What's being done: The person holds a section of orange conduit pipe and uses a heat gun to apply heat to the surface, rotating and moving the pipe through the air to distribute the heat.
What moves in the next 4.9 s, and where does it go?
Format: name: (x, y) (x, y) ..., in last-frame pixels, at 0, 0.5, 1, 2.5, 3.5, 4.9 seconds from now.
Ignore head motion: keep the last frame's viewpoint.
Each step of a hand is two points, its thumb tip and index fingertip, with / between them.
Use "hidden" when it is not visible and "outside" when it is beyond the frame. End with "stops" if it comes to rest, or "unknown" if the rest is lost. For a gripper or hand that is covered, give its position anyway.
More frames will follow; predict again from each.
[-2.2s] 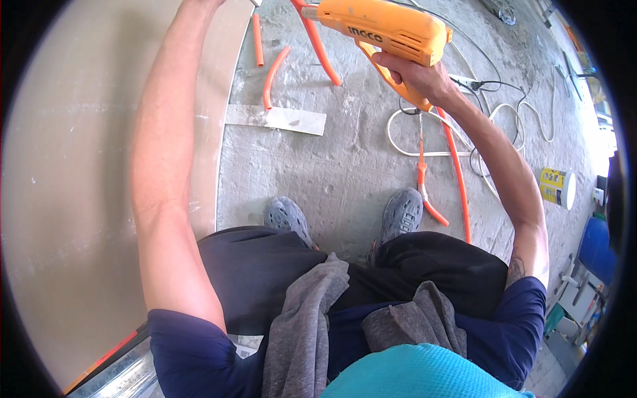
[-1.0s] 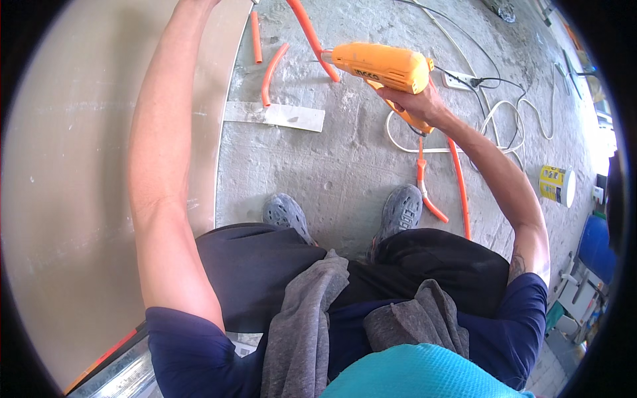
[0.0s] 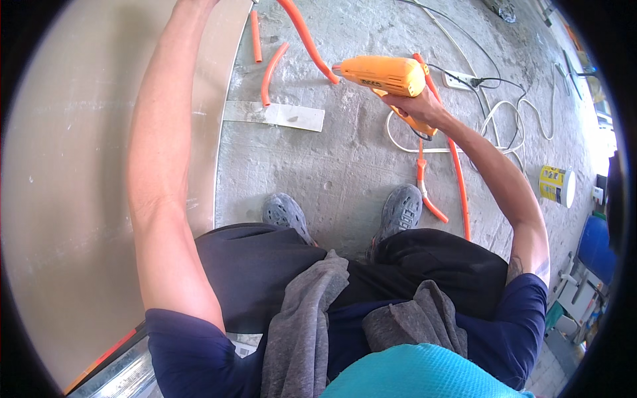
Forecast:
yellow-orange heat gun: (383, 75) (381, 58) (381, 36) (371, 13) (377, 49) (374, 69)
long bent orange conduit pipe: (299, 22) (298, 23) (299, 23) (291, 25) (293, 29) (283, 28)
right hand: (384, 95)/(384, 79) (378, 83)/(381, 73) (373, 64)/(379, 65) (361, 43)/(370, 45) (373, 75)/(377, 71) (374, 94)/(379, 90)

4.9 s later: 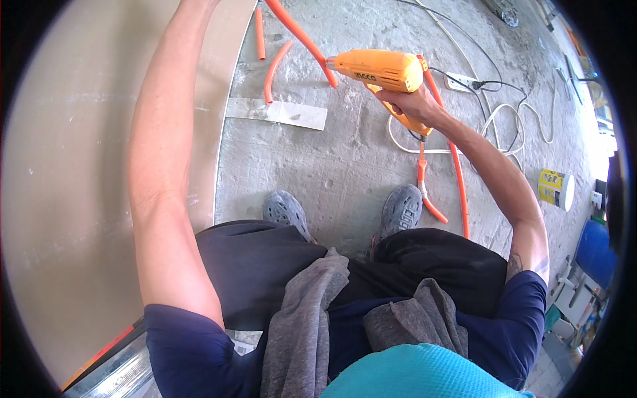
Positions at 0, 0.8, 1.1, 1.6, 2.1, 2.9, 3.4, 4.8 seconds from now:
yellow-orange heat gun: (380, 70) (382, 50) (379, 39) (376, 16) (376, 9) (377, 30) (393, 49) (388, 59)
long bent orange conduit pipe: (292, 25) (293, 25) (296, 24) (298, 25) (299, 26) (302, 30) (305, 24) (305, 23)
right hand: (380, 94)/(385, 90) (375, 77)/(379, 73) (372, 69)/(378, 68) (364, 46)/(370, 47) (365, 40)/(372, 42) (369, 62)/(378, 64) (387, 75)/(392, 75) (385, 83)/(391, 80)

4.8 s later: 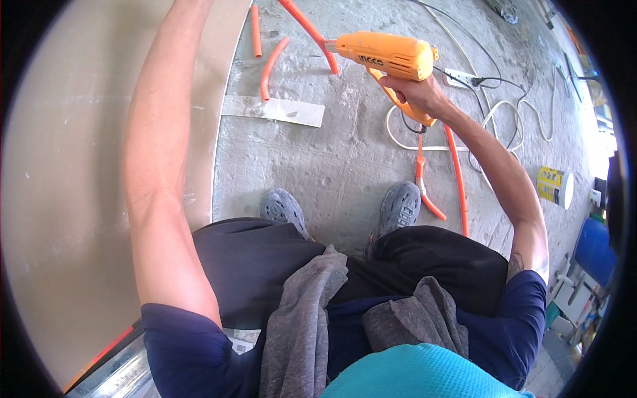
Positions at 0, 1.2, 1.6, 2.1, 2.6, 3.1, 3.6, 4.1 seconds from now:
yellow-orange heat gun: (386, 55) (373, 13) (383, 1) (383, 6) (388, 13) (388, 35) (387, 56) (385, 64)
long bent orange conduit pipe: (302, 19) (305, 17) (310, 15) (308, 16) (316, 10) (313, 12) (313, 14) (306, 13)
right hand: (383, 80)/(389, 76) (364, 42)/(369, 39) (364, 26)/(370, 28) (371, 35)/(378, 35) (377, 38)/(383, 39) (383, 62)/(385, 52) (384, 82)/(386, 69) (384, 86)/(390, 82)

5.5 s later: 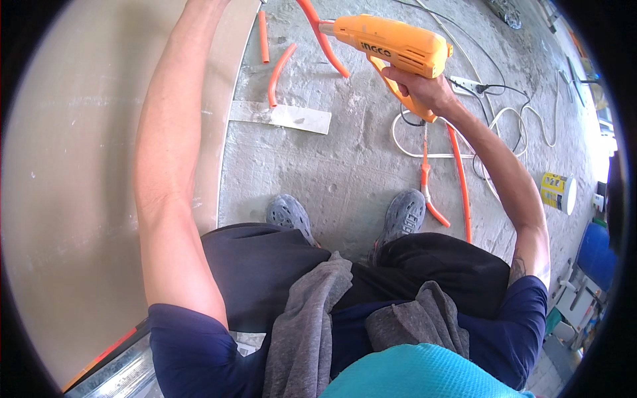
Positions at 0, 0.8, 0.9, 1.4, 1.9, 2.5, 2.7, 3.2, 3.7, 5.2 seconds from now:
yellow-orange heat gun: (392, 43) (390, 8) (409, 3) (394, 13) (399, 29) (392, 44) (392, 54) (385, 63) (390, 70) (389, 50)
long bent orange conduit pipe: (315, 20) (315, 18) (316, 21) (312, 21) (317, 24) (313, 26) (314, 28) (311, 28) (307, 28) (297, 25)
right hand: (384, 69)/(388, 66) (375, 33)/(381, 34) (381, 25)/(385, 25) (382, 40)/(387, 37) (386, 57)/(393, 56) (388, 73)/(388, 59) (389, 80)/(390, 68) (385, 88)/(390, 83) (390, 94)/(394, 87) (386, 79)/(390, 79)

